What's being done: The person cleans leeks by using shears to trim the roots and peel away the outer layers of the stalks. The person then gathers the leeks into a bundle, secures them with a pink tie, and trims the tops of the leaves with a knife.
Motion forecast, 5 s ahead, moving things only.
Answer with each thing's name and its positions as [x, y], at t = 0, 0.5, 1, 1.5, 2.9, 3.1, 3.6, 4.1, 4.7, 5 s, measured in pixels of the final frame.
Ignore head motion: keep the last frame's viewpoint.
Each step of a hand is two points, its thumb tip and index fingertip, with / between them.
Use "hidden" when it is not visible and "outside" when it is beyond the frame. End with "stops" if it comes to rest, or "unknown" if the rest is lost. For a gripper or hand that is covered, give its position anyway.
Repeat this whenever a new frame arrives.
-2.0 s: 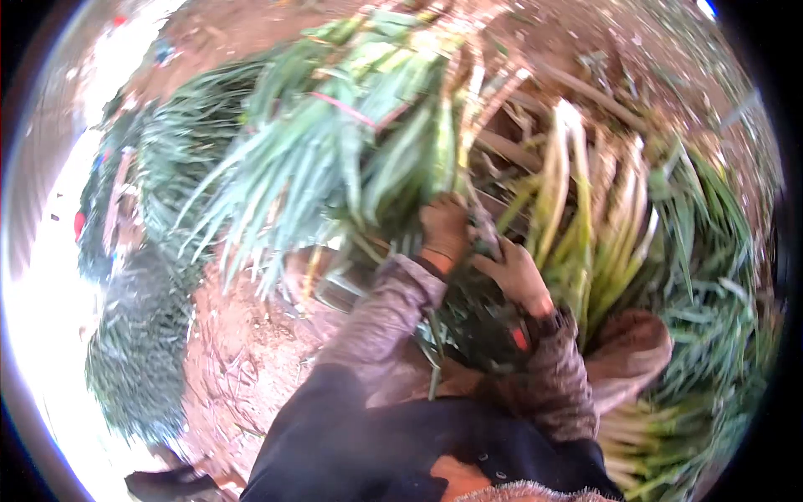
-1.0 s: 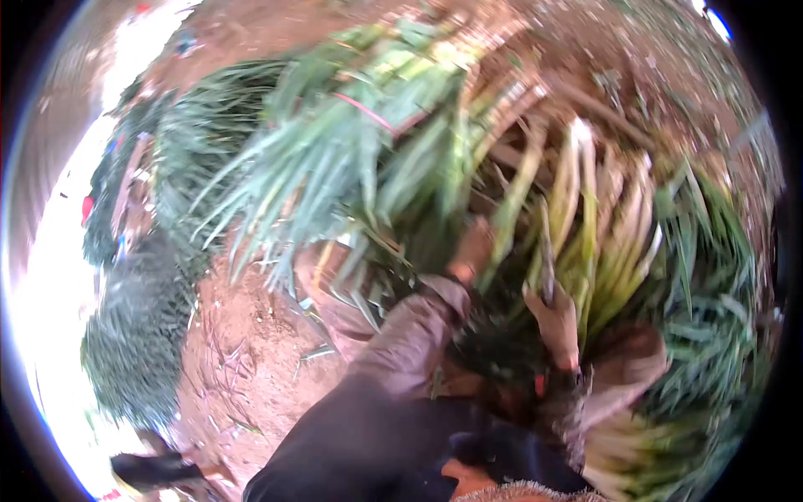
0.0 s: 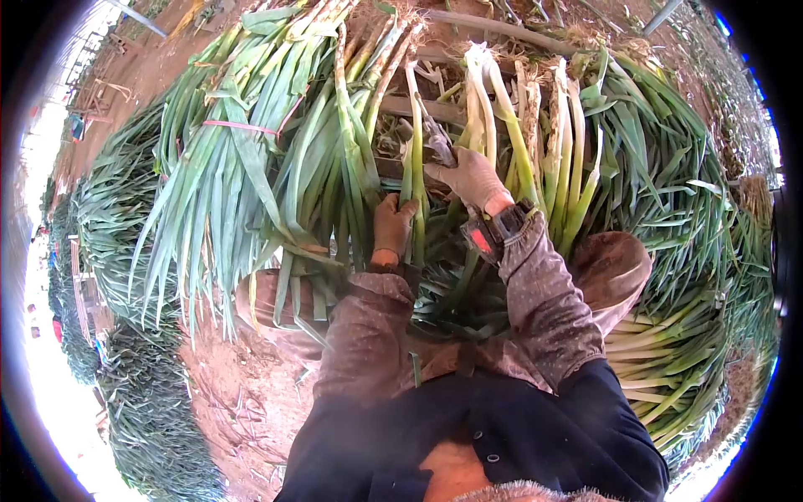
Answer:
metal shears: [435, 136] [452, 91] [421, 186] [443, 242] [431, 94] [468, 110] [427, 132] [417, 186] [422, 232] [417, 206]
slender leek: [417, 169] [453, 171] [446, 165] [446, 165] [446, 165] [446, 165] hidden hidden hidden hidden
long leek: [350, 141] [350, 141] [368, 130] [411, 180] [418, 170] [435, 172] [473, 155] [438, 162] stops
thin leek: hidden hidden hidden hidden [363, 139] [363, 139] [363, 139] [373, 141] [398, 166] [394, 177]
left hand: [415, 198]/[414, 199] [447, 220]/[438, 205] [382, 173]/[369, 159] [417, 228]/[400, 205] [428, 229]/[405, 191] [439, 233]/[420, 194] [481, 233]/[471, 205] [379, 187]/[363, 174] [398, 183]/[405, 190] [392, 183]/[400, 191]
right hand: [426, 169]/[452, 169] [440, 118]/[453, 126] [418, 226]/[432, 209] [439, 284]/[457, 261] [419, 116]/[444, 124] [448, 130]/[473, 137] [423, 171]/[440, 177] [408, 222]/[427, 209] [423, 282]/[433, 261] [422, 242]/[432, 233]

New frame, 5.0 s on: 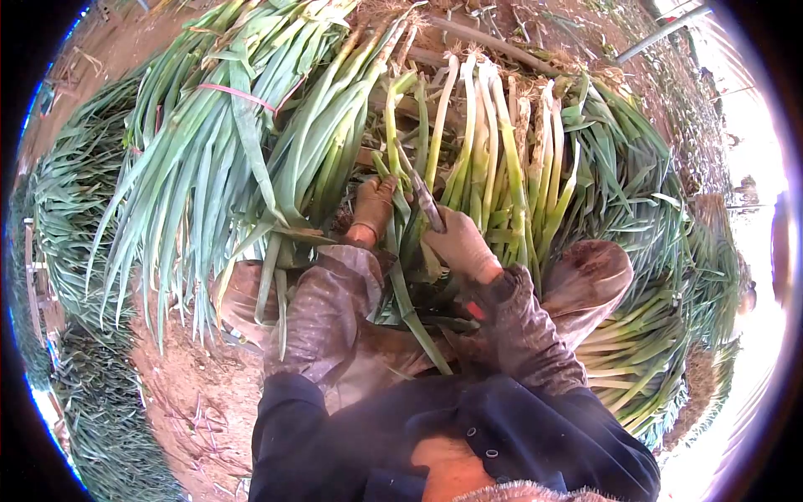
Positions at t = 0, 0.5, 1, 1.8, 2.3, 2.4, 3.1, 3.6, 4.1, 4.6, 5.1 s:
metal shears: [423, 198] [413, 119] [418, 79] [396, 142] [411, 149] [404, 165] [426, 208] [411, 195] [411, 185] [407, 157] [413, 105]
thin leek: [394, 169] [392, 158] [396, 152] [428, 138] [428, 138] [428, 138] [428, 138] [428, 138] [428, 138] [428, 138] hidden
thick leafy leek: hidden hidden hidden [368, 89] [368, 97] [385, 113] [387, 144] [389, 143] [387, 136] [388, 131] [391, 132]
left hand: [396, 174]/[401, 184] [390, 176]/[398, 184] [392, 175]/[401, 184] [354, 142]/[347, 120] [365, 143]/[339, 120] [388, 156]/[363, 145] [386, 184]/[358, 160] [386, 183]/[368, 170] [379, 151]/[375, 160] [385, 158]/[383, 159] [387, 156]/[387, 159]
right hand: [427, 234]/[435, 226] [411, 147]/[421, 146] [415, 101]/[424, 101] [403, 172]/[401, 164] [414, 192]/[418, 182] [417, 201]/[421, 189] [427, 247]/[434, 241] [410, 226]/[420, 217] [411, 213]/[419, 204] [409, 185]/[417, 173] [410, 130]/[421, 128]

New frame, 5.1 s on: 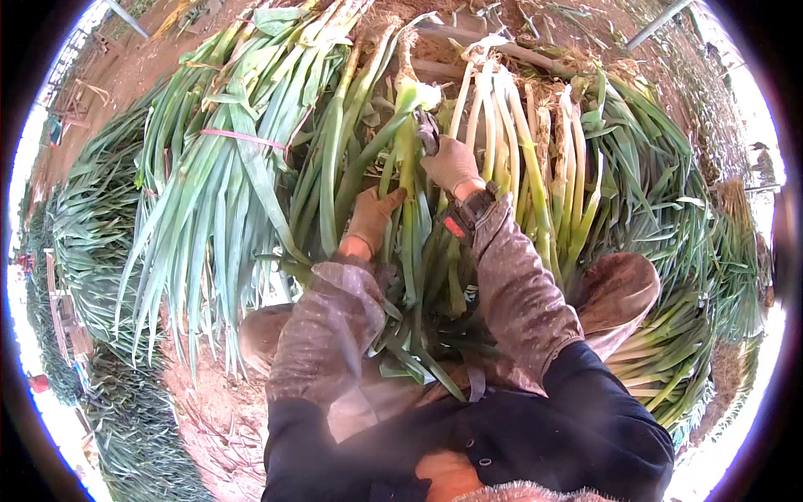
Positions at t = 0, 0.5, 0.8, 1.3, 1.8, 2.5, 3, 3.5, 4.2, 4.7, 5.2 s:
metal shears: [427, 129] [424, 89] [460, 104] [486, 148] [458, 165] [451, 205] [439, 252] [416, 187] [408, 119] [488, 228] [455, 223]
thick leafy leek: [406, 163] [418, 158] [431, 166] [452, 178] [479, 172] [460, 160] hidden hidden hidden hidden hidden
leek with muddy roots: hidden hidden hidden [332, 155] [332, 155] [381, 177] [387, 194] [386, 190] [388, 197] [398, 204] [482, 198]
leek with muddy roots: hidden hidden hidden hidden [348, 141] [404, 167] [395, 213] [395, 213] [395, 213] [395, 213] [424, 190]
left hand: [404, 189]/[404, 191] [419, 198]/[420, 198] [421, 204]/[410, 194] [433, 223]/[427, 197] [475, 268]/[468, 252] [397, 224]/[378, 216] [393, 226]/[394, 225] [392, 228]/[391, 228] [390, 237]/[386, 236] [404, 241]/[398, 229] [420, 220]/[398, 213]
right hand: [426, 157]/[438, 152] [419, 98]/[437, 104] [450, 109]/[462, 120] [488, 181]/[490, 178] [463, 212]/[467, 201] [455, 258]/[460, 235] [449, 291]/[452, 274] [425, 217]/[433, 212] [405, 146]/[419, 150] [487, 270]/[488, 250] [458, 262]/[471, 242]

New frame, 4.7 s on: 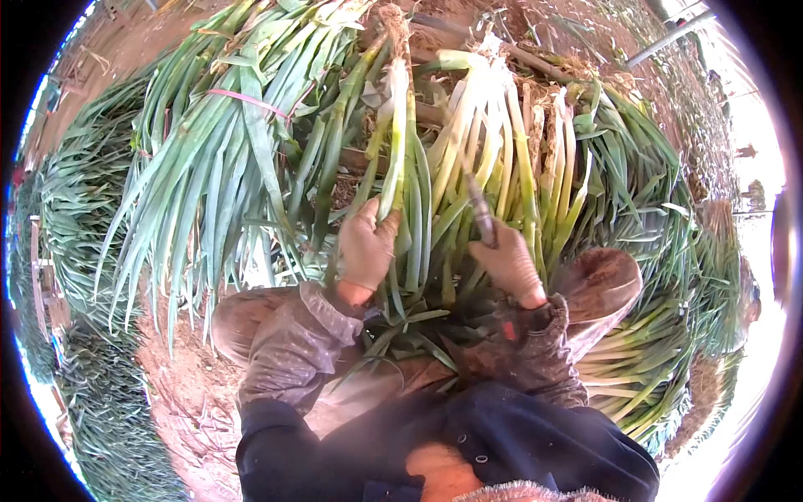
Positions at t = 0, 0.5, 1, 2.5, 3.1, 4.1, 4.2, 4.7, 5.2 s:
metal shears: [479, 207] [447, 199] [455, 229] [434, 93] [413, 162] [401, 182] [402, 180] [395, 122] [390, 72]
leek with muddy roots: [394, 176] [474, 180] [474, 180] hidden hidden hidden hidden hidden hidden
leek with muddy roots: [414, 163] [423, 160] [416, 165] [428, 160] [431, 151] [431, 151] [431, 151] hidden hidden
thick leek: [339, 119] [339, 119] [339, 119] [339, 119] [360, 107] [372, 145] [372, 145] [371, 131] [374, 129]
left hand: [398, 210]/[392, 199] [412, 197]/[391, 189] [422, 217]/[398, 205] [427, 238]/[414, 215] [355, 145]/[330, 125] [379, 204]/[355, 178] [379, 204]/[356, 178] [371, 200]/[358, 178] [378, 200]/[361, 170]
right hand: [477, 246]/[478, 229] [449, 237]/[462, 220] [449, 263]/[464, 248] [418, 108]/[433, 112] [408, 201]/[425, 193] [395, 220]/[416, 209] [395, 216]/[415, 205] [383, 149]/[410, 148] [377, 95]/[402, 99]

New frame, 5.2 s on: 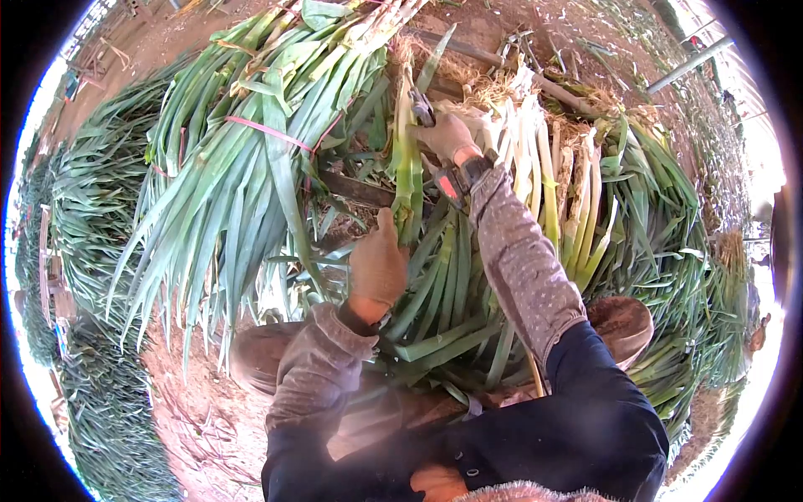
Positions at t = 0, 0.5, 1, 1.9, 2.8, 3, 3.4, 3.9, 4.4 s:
metal shears: [422, 107] [448, 220] [561, 224] [601, 273] [599, 284] [630, 282] [619, 348] hidden hidden
thick leek: [405, 176] [406, 175] [477, 240] [488, 232] [529, 249] [523, 242] [509, 240] hidden hidden
bunch of peeled leeks: [527, 207] [527, 207] [527, 207] [533, 266] [555, 266] [553, 272] [534, 268] [533, 248] [524, 256]
left hand: [404, 249]/[389, 217] [403, 246]/[387, 208] [468, 308]/[465, 275] [491, 269]/[494, 257] [527, 293]/[529, 275] [520, 290]/[526, 271] [509, 283]/[511, 269] [513, 281]/[509, 270] [520, 289]/[513, 270]
right hand: [407, 132]/[432, 136] [445, 258]/[462, 245] [540, 247]/[546, 259] [596, 288]/[589, 297] [589, 311]/[577, 314] [622, 298]/[607, 303] [601, 378]/[609, 357] [588, 281]/[596, 290] [576, 294]/[557, 296]

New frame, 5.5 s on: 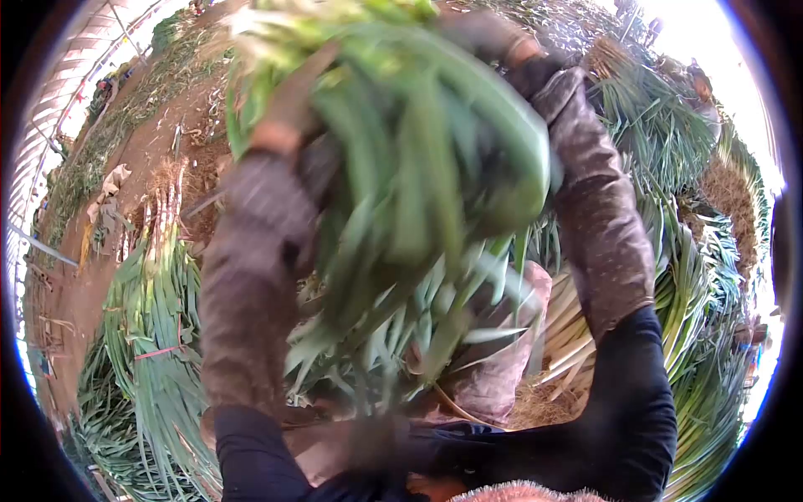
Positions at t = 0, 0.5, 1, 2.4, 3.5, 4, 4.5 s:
bunch of peeled leeks: [383, 88] [395, 172] stops
leek bundle with pink tie: [153, 351] [153, 351] [153, 351] [242, 320] [244, 354] [217, 376] [226, 403]
long knife: hidden hidden hidden hidden [277, 489] outside [260, 376]
left hand: [334, 50]/[340, 44] [364, 301]/[358, 292] [177, 420]/[158, 402] [263, 362]/[249, 354] [309, 478]/[313, 480] outside [325, 449]/[312, 440]
right hand: [436, 44]/[437, 33] [498, 247]/[494, 235] [273, 399]/[263, 376] [291, 309]/[287, 316] [237, 345]/[235, 323] [217, 384]/[227, 376] [291, 427]/[292, 421]

